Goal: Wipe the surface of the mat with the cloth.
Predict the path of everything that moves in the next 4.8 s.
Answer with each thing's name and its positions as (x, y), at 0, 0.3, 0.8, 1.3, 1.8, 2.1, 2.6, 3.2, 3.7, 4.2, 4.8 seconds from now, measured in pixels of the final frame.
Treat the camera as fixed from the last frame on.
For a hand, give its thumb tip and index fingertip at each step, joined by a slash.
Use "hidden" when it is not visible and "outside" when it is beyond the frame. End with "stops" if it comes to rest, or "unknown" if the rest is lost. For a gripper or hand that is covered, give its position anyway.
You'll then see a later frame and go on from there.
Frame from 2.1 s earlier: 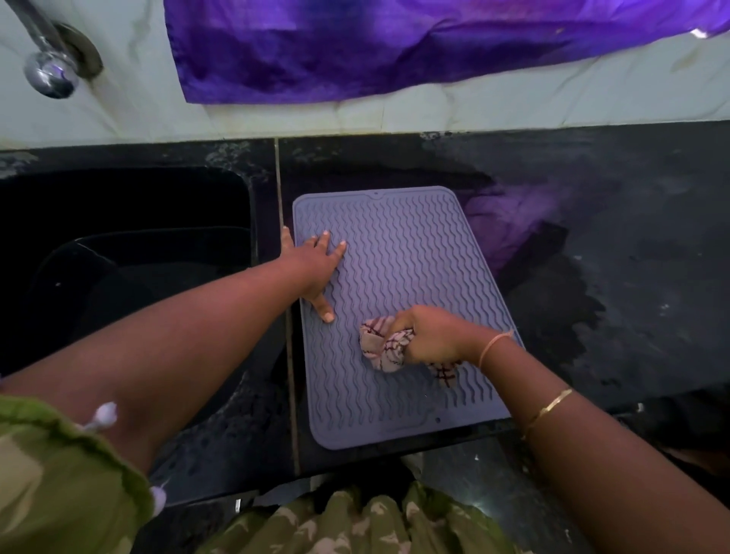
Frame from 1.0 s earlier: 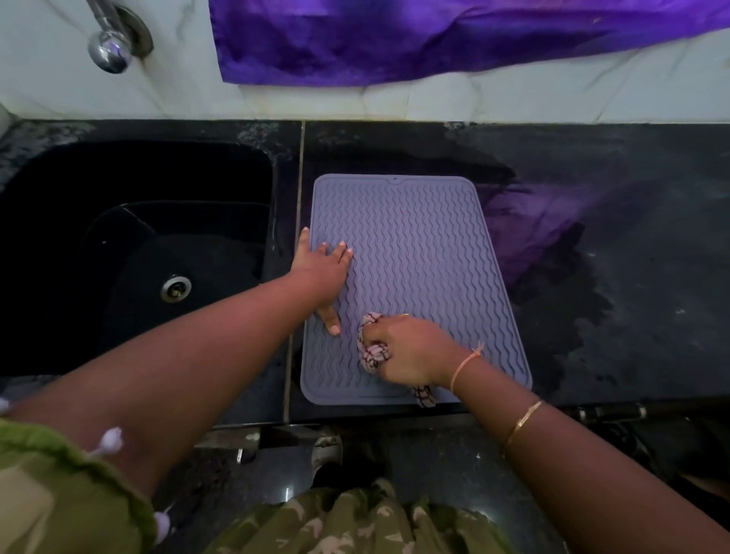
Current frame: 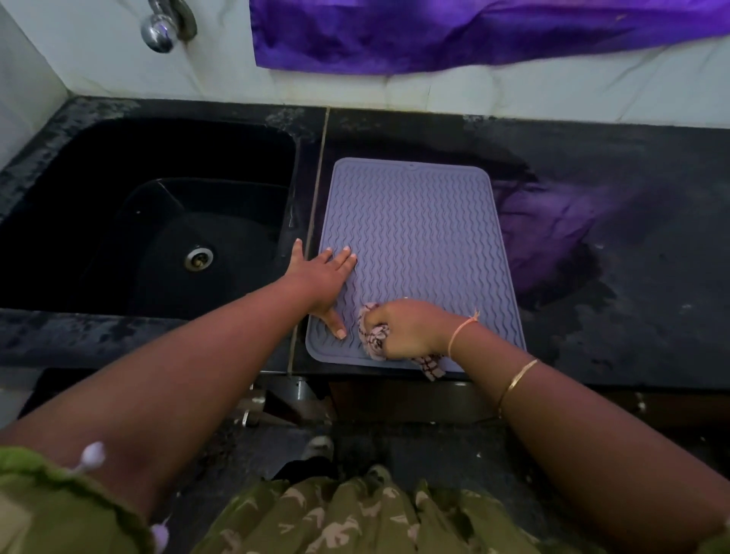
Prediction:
checkered cloth: (374, 334) (399, 325) (381, 293) (375, 292) (401, 355) (396, 298) (425, 325) (449, 214) (409, 155) (407, 203) (398, 181)
left hand: (346, 337)/(353, 249) (346, 337)/(352, 249) (346, 337)/(351, 250) (348, 337)/(353, 249) (347, 336)/(352, 249) (347, 336)/(352, 248) (347, 337)/(353, 249) (371, 283)/(350, 250) (379, 247)/(388, 176) (385, 247)/(387, 178) (386, 244)/(385, 180)
right hand: (376, 345)/(364, 333) (403, 329)/(390, 323) (381, 263)/(403, 239) (373, 328)/(376, 282) (420, 354)/(388, 346) (406, 304)/(384, 282) (442, 318)/(409, 306) (489, 182)/(431, 201) (407, 154)/(406, 147) (426, 207)/(404, 194) (404, 197)/(405, 174)

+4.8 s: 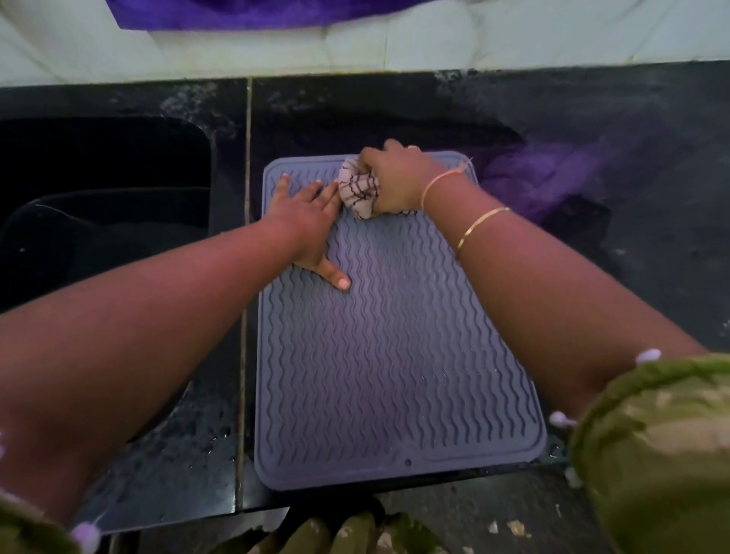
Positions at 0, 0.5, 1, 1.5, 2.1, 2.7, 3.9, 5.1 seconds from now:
checkered cloth: (358, 187) (378, 295) (385, 201) (398, 326) (399, 279) (430, 404) (418, 325) (448, 401)
left hand: (352, 288)/(341, 186) (350, 285)/(344, 179) (353, 286)/(343, 180) (354, 286)/(343, 178) (346, 362)/(340, 252) (348, 356)/(340, 247) (351, 361)/(344, 277) (349, 406)/(342, 287)
right hand: (369, 210)/(366, 173) (398, 306)/(369, 276) (393, 209)/(370, 172) (418, 341)/(373, 306) (399, 282)/(387, 270) (430, 416)/(419, 399) (437, 339)/(400, 298) (461, 441)/(429, 420)

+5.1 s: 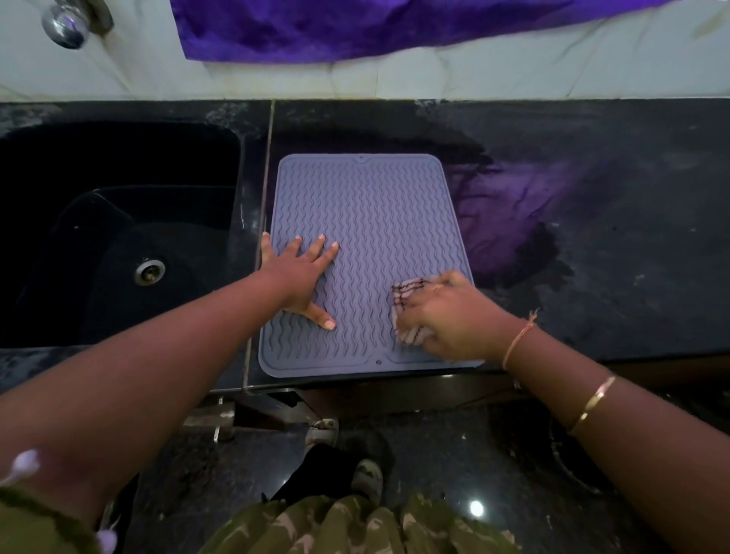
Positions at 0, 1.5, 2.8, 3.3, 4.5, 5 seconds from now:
checkered cloth: (409, 310) (421, 180) (411, 210) (408, 189) (415, 245) (411, 303)
left hand: (336, 326)/(334, 238) (345, 250)/(355, 196) (354, 250)/(363, 176) (357, 247)/(363, 176) (356, 300)/(356, 219) (357, 302)/(354, 232)
right hand: (419, 337)/(396, 327) (427, 151)/(429, 135) (389, 245)/(382, 226) (376, 206)/(380, 197) (382, 278)/(374, 263) (397, 285)/(387, 269)

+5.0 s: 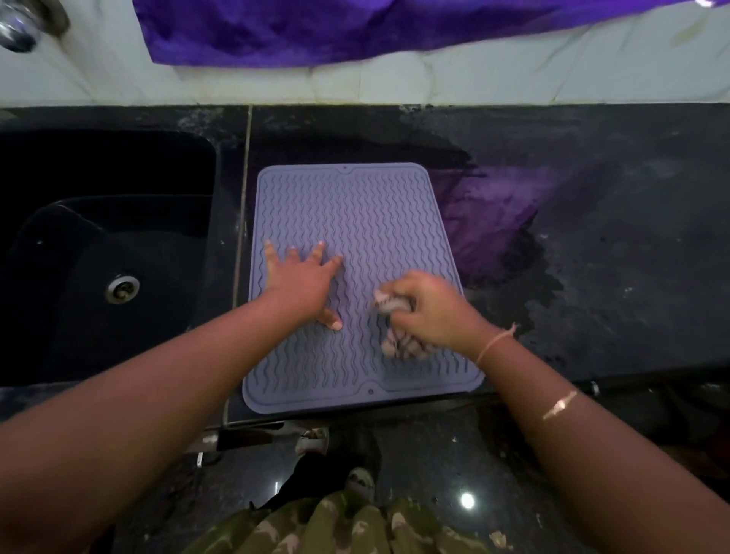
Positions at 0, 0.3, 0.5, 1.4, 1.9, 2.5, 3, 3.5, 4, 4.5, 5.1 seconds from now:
checkered cloth: (399, 327) (404, 241) (400, 261) (407, 295) (393, 298) (419, 304) (392, 167) (363, 177) (374, 231) (360, 185) (381, 250)
left hand: (343, 323)/(339, 248) (343, 337)/(341, 261) (344, 335)/(340, 260) (344, 335)/(341, 262) (346, 334)/(342, 259) (334, 345)/(343, 263) (339, 270)/(332, 213) (351, 255)/(343, 179) stops
right hand: (385, 308)/(374, 290) (372, 275)/(358, 261) (375, 298)/(361, 288) (420, 312)/(392, 282) (386, 350)/(364, 335) (429, 309)/(404, 290) (420, 176)/(407, 143) (349, 187)/(369, 165) (372, 252)/(376, 227) (366, 201)/(361, 180) (379, 252)/(369, 237)

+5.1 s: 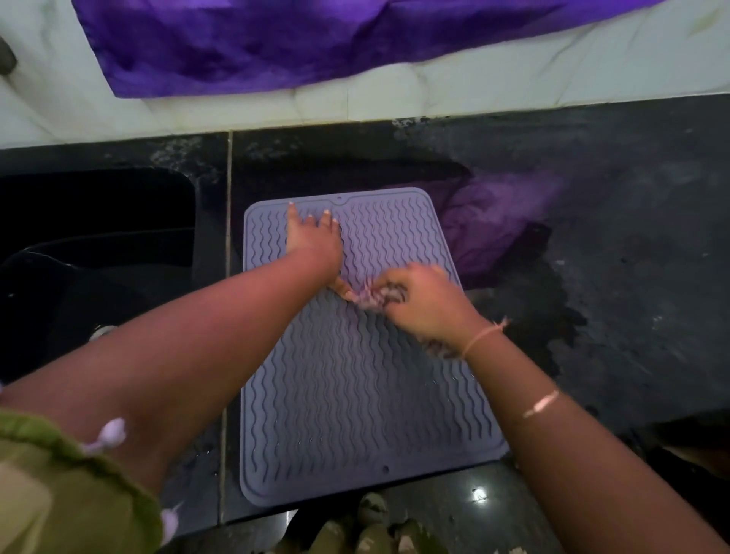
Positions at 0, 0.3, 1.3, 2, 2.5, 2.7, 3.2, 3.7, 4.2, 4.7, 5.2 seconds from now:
checkered cloth: (384, 298) (366, 271) (378, 354) (410, 436) (500, 438) (492, 332) (437, 188) (378, 217) (400, 279) (398, 316) (433, 288)
left hand: (356, 296)/(334, 213) (357, 355)/(335, 261) (361, 415)/(364, 310) (364, 411)/(377, 330) (367, 406)/(377, 343) (381, 351)/(379, 306) (370, 319)/(374, 234) (372, 322)/(368, 237) (374, 320)/(372, 232) (374, 310)/(371, 225) (377, 314)/(365, 258)
right hand: (383, 301)/(370, 283) (376, 291)/(368, 266) (392, 379)/(376, 347) (420, 452)/(396, 423) (477, 419)/(457, 399) (507, 301)/(464, 302) (434, 187)/(431, 162) (392, 236)/(386, 219) (413, 286)/(400, 270) (409, 341)/(405, 314) (435, 292)/(426, 282)

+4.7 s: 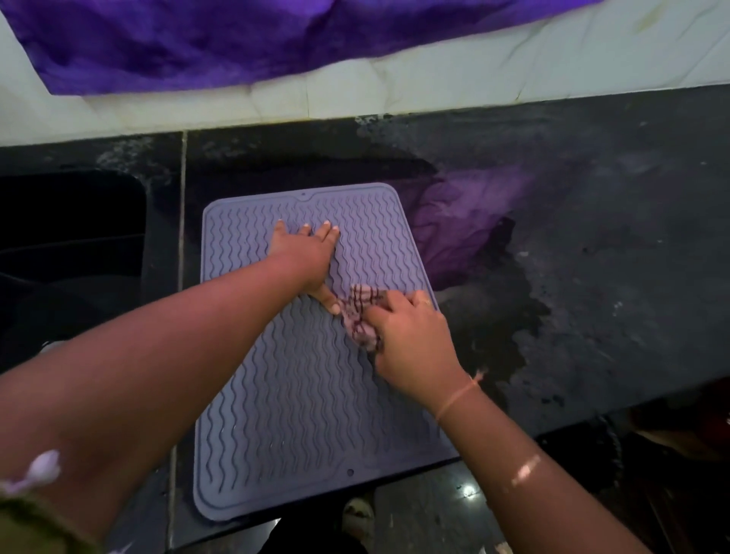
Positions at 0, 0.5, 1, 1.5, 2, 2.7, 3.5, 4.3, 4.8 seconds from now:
checkered cloth: (362, 315) (393, 284) (342, 302) (383, 406) (390, 330) (399, 307) (402, 360) (396, 444) (386, 329)
left hand: (339, 310)/(333, 222) (340, 314)/(327, 257) (356, 384)/(330, 290) (354, 371)/(330, 290) (358, 406)/(334, 308) (359, 408)/(335, 307) (359, 405)/(335, 306) (357, 393)/(334, 302) (365, 400)/(344, 307)
right hand: (373, 340)/(368, 313) (396, 287)/(386, 278) (358, 325)/(349, 286) (403, 413)/(381, 403) (360, 333)/(380, 301) (371, 318)/(378, 286) (394, 383)/(378, 343) (387, 467)/(392, 443) (373, 335)/(385, 321)

